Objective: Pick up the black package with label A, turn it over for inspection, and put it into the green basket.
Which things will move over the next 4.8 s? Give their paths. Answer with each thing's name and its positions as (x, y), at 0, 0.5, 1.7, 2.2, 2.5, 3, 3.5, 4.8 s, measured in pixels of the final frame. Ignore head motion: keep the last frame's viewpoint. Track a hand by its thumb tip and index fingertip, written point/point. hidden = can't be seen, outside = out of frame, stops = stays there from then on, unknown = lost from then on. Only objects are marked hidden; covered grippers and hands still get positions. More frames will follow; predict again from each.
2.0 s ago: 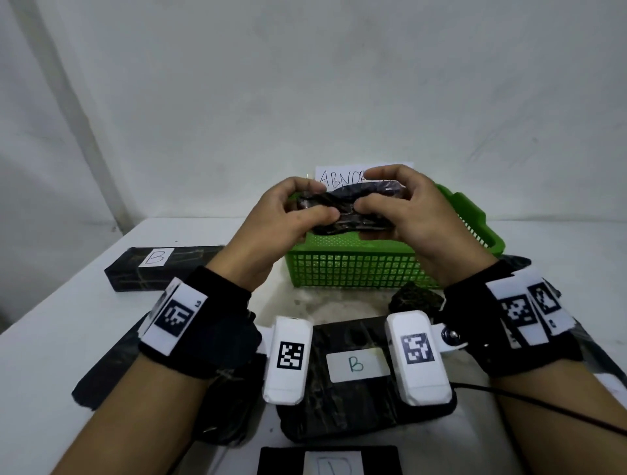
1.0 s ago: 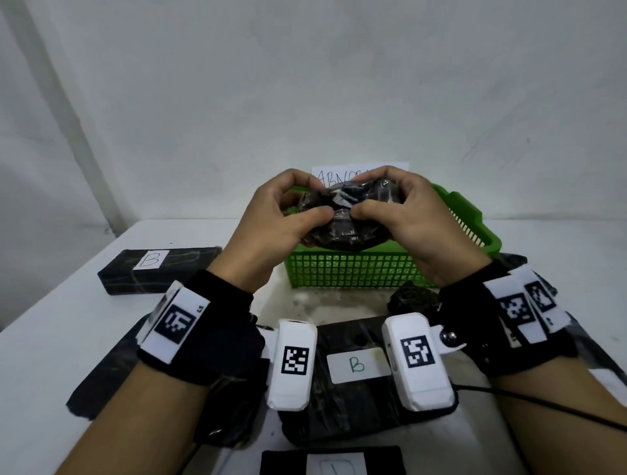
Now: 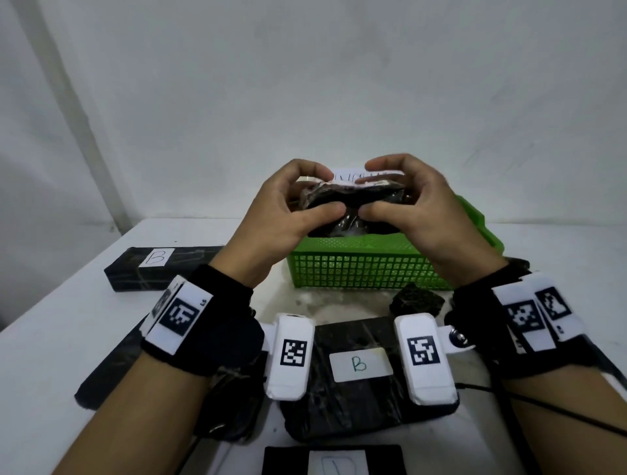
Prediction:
black package with red A label: (353, 208) (354, 202) (352, 199) (345, 201) (353, 200) (344, 195) (365, 204) (345, 208)
left hand: (346, 207)/(334, 180) (331, 187)/(333, 191) (320, 178)/(319, 189) (335, 195)/(328, 186) (332, 193)/(335, 191) (327, 195)/(322, 186) (355, 223)/(347, 191) (333, 210)/(326, 192)
right hand: (357, 212)/(363, 169) (357, 216)/(366, 154) (361, 188)/(367, 161) (325, 244)/(357, 150) (345, 215)/(358, 160) (341, 186)/(372, 140) (363, 204)/(380, 168) (339, 203)/(374, 122)

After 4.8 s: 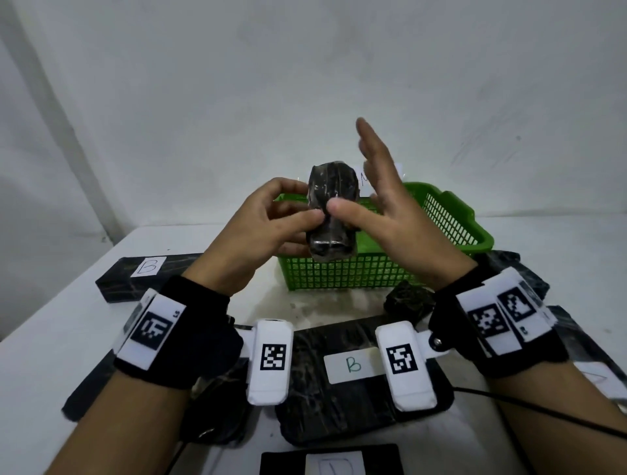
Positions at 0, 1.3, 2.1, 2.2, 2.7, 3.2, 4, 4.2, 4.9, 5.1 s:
black package with red A label: (332, 211) (342, 200) (341, 199) (347, 203) (349, 193) (321, 196) (329, 176) (351, 186) (388, 181) (382, 193)
left hand: (320, 213)/(313, 194) (335, 225)/(334, 186) (341, 238)/(327, 183) (342, 246)/(335, 187) (323, 225)/(329, 181) (278, 193)/(308, 180) (303, 152)/(306, 151) (330, 164)/(344, 175) (328, 142)/(333, 152) (311, 136)/(316, 137)
right hand: (325, 205)/(357, 123) (342, 201)/(343, 163) (354, 183)/(361, 164) (360, 187)/(360, 174) (359, 168)/(362, 170) (338, 227)/(353, 183) (386, 192)/(372, 143) (373, 177)/(363, 146) (382, 174)/(381, 164) (398, 194)/(385, 188)

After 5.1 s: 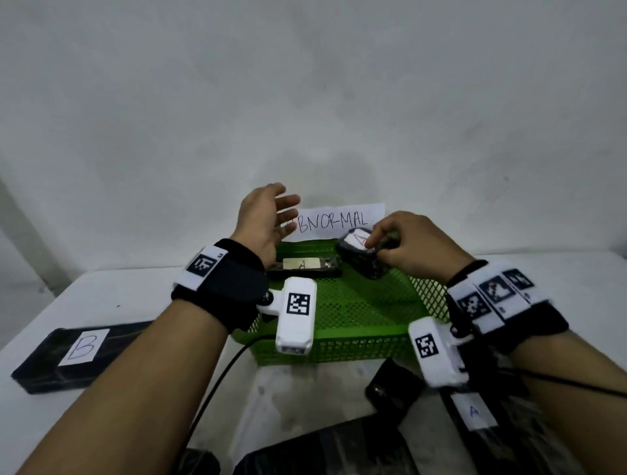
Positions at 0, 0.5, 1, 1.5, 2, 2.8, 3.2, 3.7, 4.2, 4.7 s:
black package with red A label: (362, 252) (356, 253) (365, 263) (361, 261) (365, 264) (365, 264) (365, 264) (365, 264) hidden hidden
black package with blue A label: hidden hidden hidden hidden hidden hidden hidden (554, 462) (490, 402) (294, 281)
left hand: (281, 188)/(287, 189) (281, 195)/(283, 202) (293, 214)/(290, 223) (302, 213)/(291, 218) (359, 178)/(358, 195) (340, 321)/(337, 305) (566, 435)/(509, 415) outside (468, 379)/(473, 337) (252, 290)/(256, 258)
right hand: (381, 254)/(367, 249) (364, 235)/(357, 243) (369, 250)/(362, 252) (368, 251)/(362, 252) (386, 197)/(391, 203) (368, 351)/(369, 321) (548, 434)/(591, 419) outside/(559, 422) (490, 387)/(467, 409) (289, 310)/(309, 243)

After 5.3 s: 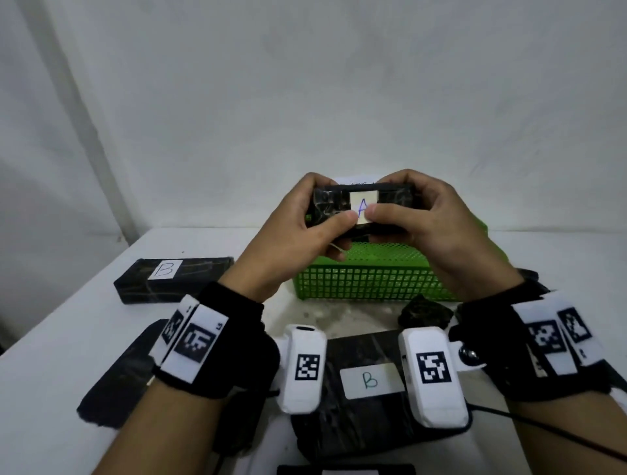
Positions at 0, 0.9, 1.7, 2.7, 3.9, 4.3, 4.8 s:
black package with blue A label: (363, 209) (352, 217) (361, 221) (358, 226) (351, 221) (346, 227) (357, 224)
left hand: (352, 212)/(342, 202) (336, 209)/(325, 205) (346, 225)/(341, 208) (338, 224)/(330, 212) (342, 220)/(332, 197) (338, 237)/(335, 206) (336, 221)/(333, 209)
right hand: (363, 210)/(374, 197) (346, 214)/(362, 191) (363, 221)/(372, 198) (358, 222)/(361, 208) (355, 221)/(367, 194) (352, 219)/(353, 201) (364, 214)/(357, 203)

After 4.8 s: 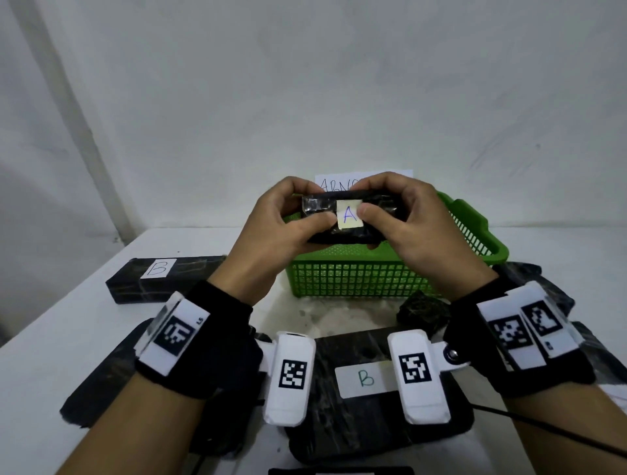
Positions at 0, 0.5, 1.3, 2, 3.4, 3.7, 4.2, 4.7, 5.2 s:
black package with blue A label: (351, 216) (343, 211) (355, 194) (382, 215) (342, 220) (347, 228) (341, 196) (356, 214) (361, 191)
left hand: (329, 213)/(325, 201) (335, 200)/(336, 195) (338, 207)/(346, 205) (365, 238)/(366, 216) (332, 219)/(321, 182) (331, 198)/(327, 188) (339, 225)/(320, 166) (349, 229)/(341, 178) (341, 194)/(332, 162)
right hand: (358, 206)/(350, 194) (347, 215)/(343, 180) (341, 236)/(375, 147) (372, 205)/(378, 190) (349, 229)/(353, 185) (341, 239)/(342, 208) (348, 204)/(343, 181) (356, 203)/(366, 201) (373, 216)/(370, 171)

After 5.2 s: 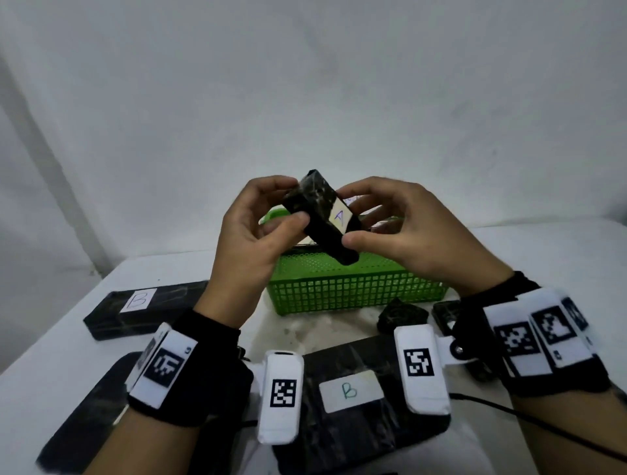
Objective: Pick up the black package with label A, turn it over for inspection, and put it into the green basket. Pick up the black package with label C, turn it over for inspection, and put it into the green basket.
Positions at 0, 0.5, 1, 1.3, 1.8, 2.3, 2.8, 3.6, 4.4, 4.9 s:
black package with blue A label: (324, 216) (411, 143) (345, 164) (314, 219) (299, 244) (302, 254) (302, 254) (302, 254) hidden hidden
small black package with C label: (402, 316) (402, 316) (402, 316) (402, 316) (402, 316) (402, 316) (402, 316) (413, 322) (318, 234) (329, 227)
left hand: (308, 218)/(298, 190) (383, 133)/(386, 118) (313, 151)/(316, 156) (280, 178)/(285, 182) (289, 192)/(296, 194) (297, 184)/(308, 183) (309, 204)/(313, 216) (388, 270)/(395, 282) (313, 233)/(304, 218) (318, 233)/(307, 213)
right hand: (340, 237)/(334, 196) (421, 193)/(411, 132) (363, 183)/(353, 156) (336, 228)/(317, 212) (311, 256)/(301, 243) (313, 228)/(305, 203) (354, 284)/(357, 267) (419, 339)/(394, 309) (335, 230)/(331, 213) (335, 220)/(334, 207)

